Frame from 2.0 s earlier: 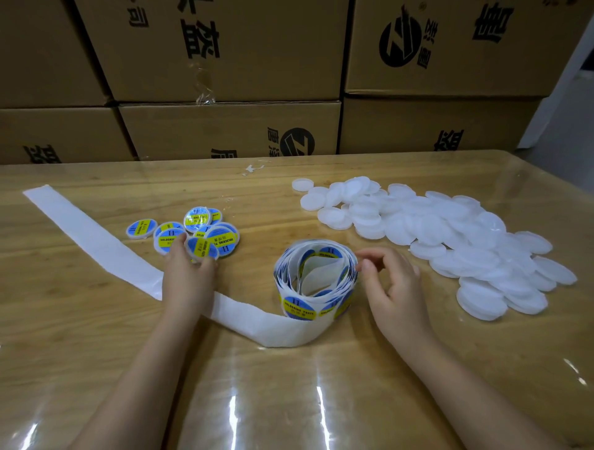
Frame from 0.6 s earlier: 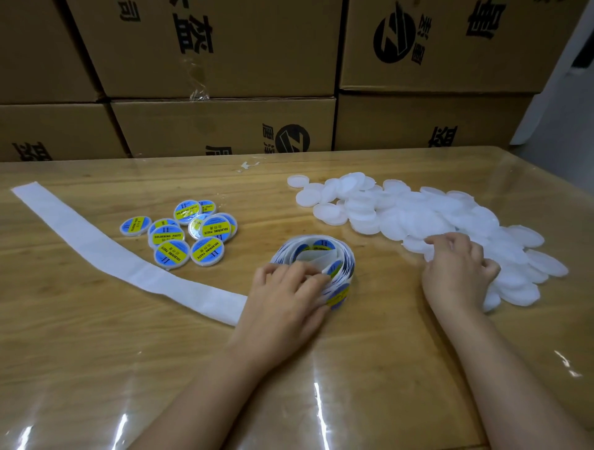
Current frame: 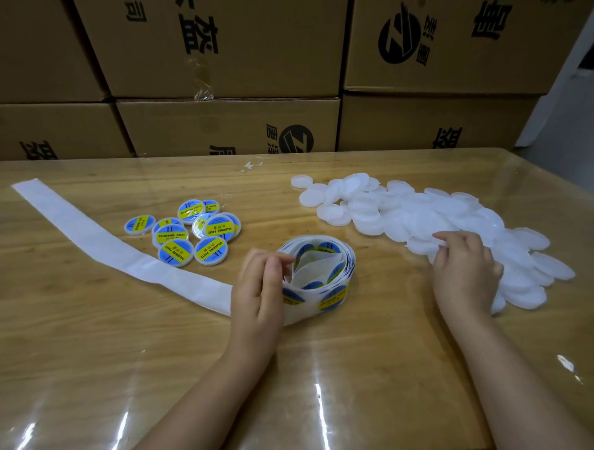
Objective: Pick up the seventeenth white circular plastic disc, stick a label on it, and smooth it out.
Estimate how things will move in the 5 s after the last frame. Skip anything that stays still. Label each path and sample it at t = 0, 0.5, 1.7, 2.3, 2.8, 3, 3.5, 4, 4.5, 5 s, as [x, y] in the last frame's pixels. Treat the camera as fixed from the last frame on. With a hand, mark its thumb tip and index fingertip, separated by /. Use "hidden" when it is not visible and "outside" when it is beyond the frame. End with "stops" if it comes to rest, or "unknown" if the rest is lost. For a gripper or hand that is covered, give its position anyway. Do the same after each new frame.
roll of blue-yellow labels with white backing strip: [317, 272] [301, 261] [327, 273] [325, 275] [328, 263] [327, 267] [330, 267] [331, 267] [320, 270] [329, 288]
white plastic disc: hidden [343, 266] [311, 257] [306, 254] [319, 261] [311, 259] [321, 262] [311, 259] [286, 249] [323, 263]
round blue-yellow label: hidden hidden [320, 299] [312, 312] [307, 334] [309, 324] [306, 340] [297, 343] [318, 279] [336, 263]
left hand: [271, 256]/[296, 259] [329, 281]/[326, 285] [296, 265]/[290, 277] [298, 266]/[288, 267] [311, 276]/[305, 273] [304, 272]/[299, 274] [311, 277]/[307, 283] [304, 270]/[298, 277] [276, 255]/[281, 266] [308, 267]/[322, 267]
right hand: [446, 251]/[439, 235] [361, 264]/[343, 248] [331, 290]/[342, 288] [326, 291]/[319, 290] [308, 308]/[308, 309] [313, 308]/[308, 301] [306, 316]/[305, 314] [299, 319]/[288, 319] [336, 275]/[330, 278] [352, 257]/[351, 253]

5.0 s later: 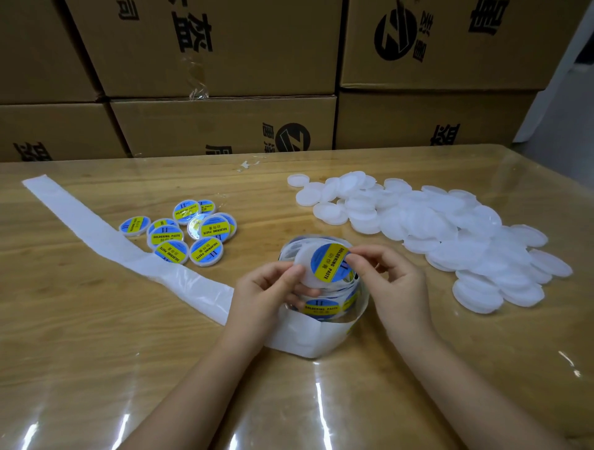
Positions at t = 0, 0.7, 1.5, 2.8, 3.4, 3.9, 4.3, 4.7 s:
white plastic disc: [317, 264] [322, 271] [326, 275] [302, 258] [303, 266] [323, 290] [315, 276] [306, 284]
round blue-yellow label: [331, 263] [324, 272] [327, 275] [302, 258] [303, 265] [323, 289] [315, 275] [307, 284]
left hand: [303, 268]/[317, 268] [309, 272]/[319, 273] [319, 279]/[322, 285] [279, 252]/[296, 269] [274, 253]/[293, 270] [309, 267]/[307, 298] [291, 257]/[300, 290] [285, 255]/[298, 285]
right hand: [347, 257]/[346, 253] [338, 265]/[340, 260] [335, 267]/[337, 265] [339, 272]/[318, 260] [348, 269]/[328, 260] [330, 281]/[309, 272] [323, 292]/[301, 284] [346, 268]/[326, 266]

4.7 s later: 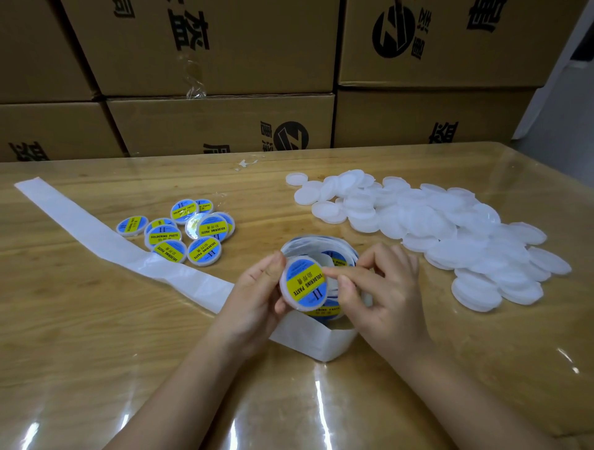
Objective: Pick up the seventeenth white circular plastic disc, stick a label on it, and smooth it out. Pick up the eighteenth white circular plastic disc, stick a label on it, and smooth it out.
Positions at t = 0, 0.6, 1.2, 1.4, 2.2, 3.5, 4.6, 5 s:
white plastic disc: [304, 283] [309, 285] [315, 287] [314, 286] [324, 277] [281, 269] [226, 258] [210, 255]
round blue-yellow label: [305, 283] [310, 285] [315, 287] [314, 286] [324, 277] [283, 269] [227, 257] [210, 254]
left hand: [283, 254]/[296, 284] [290, 255]/[305, 286] [295, 258]/[312, 286] [294, 256]/[309, 285] [319, 279]/[314, 273] [278, 246]/[275, 268] [231, 245]/[238, 243] [336, 324]/[322, 318]
right hand: [344, 267]/[325, 265] [340, 270]/[321, 258] [331, 276]/[311, 258] [323, 282]/[303, 263] [332, 269]/[322, 251] [337, 271]/[324, 270] [406, 258]/[405, 243] [441, 257]/[431, 236]

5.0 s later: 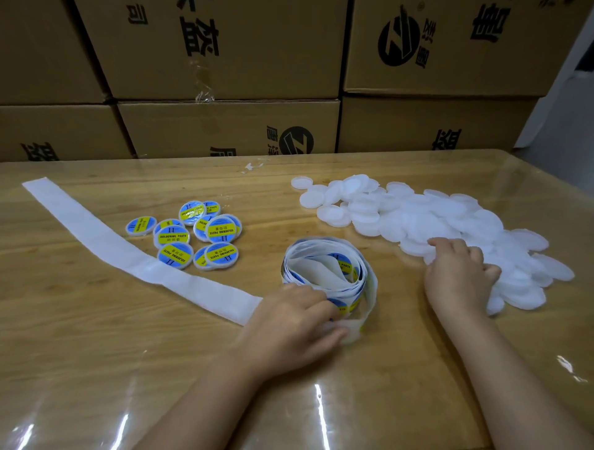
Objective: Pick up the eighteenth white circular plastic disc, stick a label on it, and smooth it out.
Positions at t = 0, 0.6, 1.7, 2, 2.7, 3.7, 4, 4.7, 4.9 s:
roll of blue-yellow labels with white backing strip: [325, 274] [325, 276] [325, 277] [323, 277] [323, 273] [320, 264] [325, 264] [315, 263] [315, 274]
white plastic disc: hidden hidden [308, 271] [304, 270] [310, 268] [292, 254] [298, 257] [269, 249] [285, 258]
round blue-yellow label: hidden hidden [322, 314] [318, 312] [311, 320] [304, 307] [303, 304] [327, 277] [362, 243]
left hand: [342, 324]/[328, 318] [329, 306]/[321, 303] [300, 274]/[295, 284] [292, 271]/[287, 275] [303, 269]/[301, 279] [280, 253]/[284, 270] [287, 256]/[290, 273] [252, 250]/[261, 273] [270, 255]/[277, 277]
right hand: [444, 262]/[435, 240] [436, 259]/[441, 241] [332, 302]/[327, 256] [328, 302]/[322, 285] [316, 305]/[312, 303] [304, 306]/[316, 303] [294, 320]/[308, 310] [342, 279]/[347, 283] [375, 250]/[371, 247]

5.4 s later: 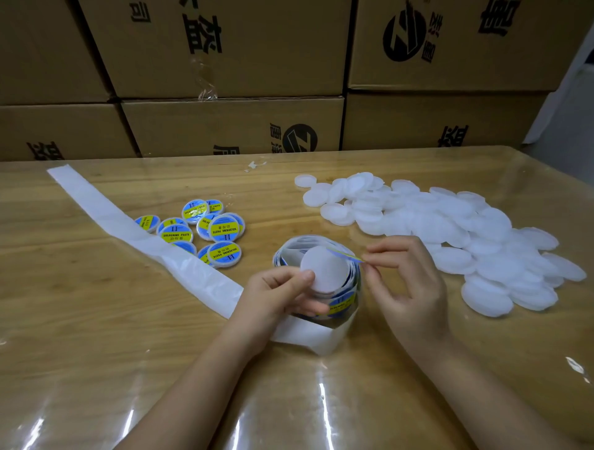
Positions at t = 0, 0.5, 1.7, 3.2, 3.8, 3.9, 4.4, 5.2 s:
white plastic disc: [325, 269] [326, 279] [326, 286] [318, 288] [327, 276] [329, 276] [323, 284] [322, 273]
round blue-yellow label: [346, 256] [328, 268] [343, 256] [316, 284] [327, 274] [329, 275] [323, 284] [322, 272]
left hand: [314, 272]/[325, 283] [314, 273]/[329, 284] [315, 278]/[318, 295] [306, 272]/[316, 291] [319, 281]/[322, 276] [324, 291]/[324, 279] [312, 265]/[306, 286] [323, 270]/[331, 255]
right hand: [370, 259]/[366, 256] [353, 272]/[347, 271] [367, 263]/[368, 263] [335, 288]/[329, 287] [329, 286]/[329, 251] [337, 277]/[332, 253] [314, 302]/[322, 261] [328, 286]/[329, 252]

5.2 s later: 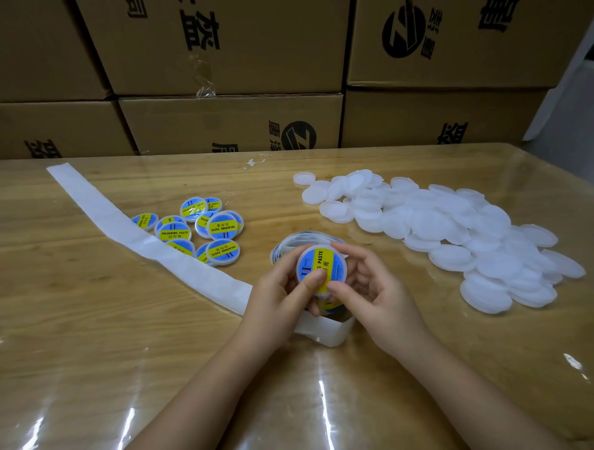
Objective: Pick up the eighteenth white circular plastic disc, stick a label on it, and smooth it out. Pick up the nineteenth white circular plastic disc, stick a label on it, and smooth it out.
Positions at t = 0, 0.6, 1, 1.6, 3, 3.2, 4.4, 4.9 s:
white plastic disc: [321, 270] [324, 295] [329, 267] [325, 273] [320, 295] [319, 297] [212, 247] [214, 247]
round blue-yellow label: [321, 269] [324, 295] [329, 266] [325, 272] [320, 295] [319, 297] [212, 246] [213, 244]
left hand: [321, 267]/[330, 252] [320, 267]/[335, 273] [320, 272]/[321, 243] [317, 259]/[321, 249] [316, 264]/[318, 273] [335, 280]/[334, 272] [206, 252]/[192, 237] [212, 248]/[214, 262]
right hand: [327, 284]/[328, 249] [334, 275]/[348, 284] [337, 270]/[341, 240] [341, 270]/[336, 256] [331, 282]/[325, 277] [336, 280]/[326, 275] [437, 261]/[441, 247] [424, 258]/[430, 247]

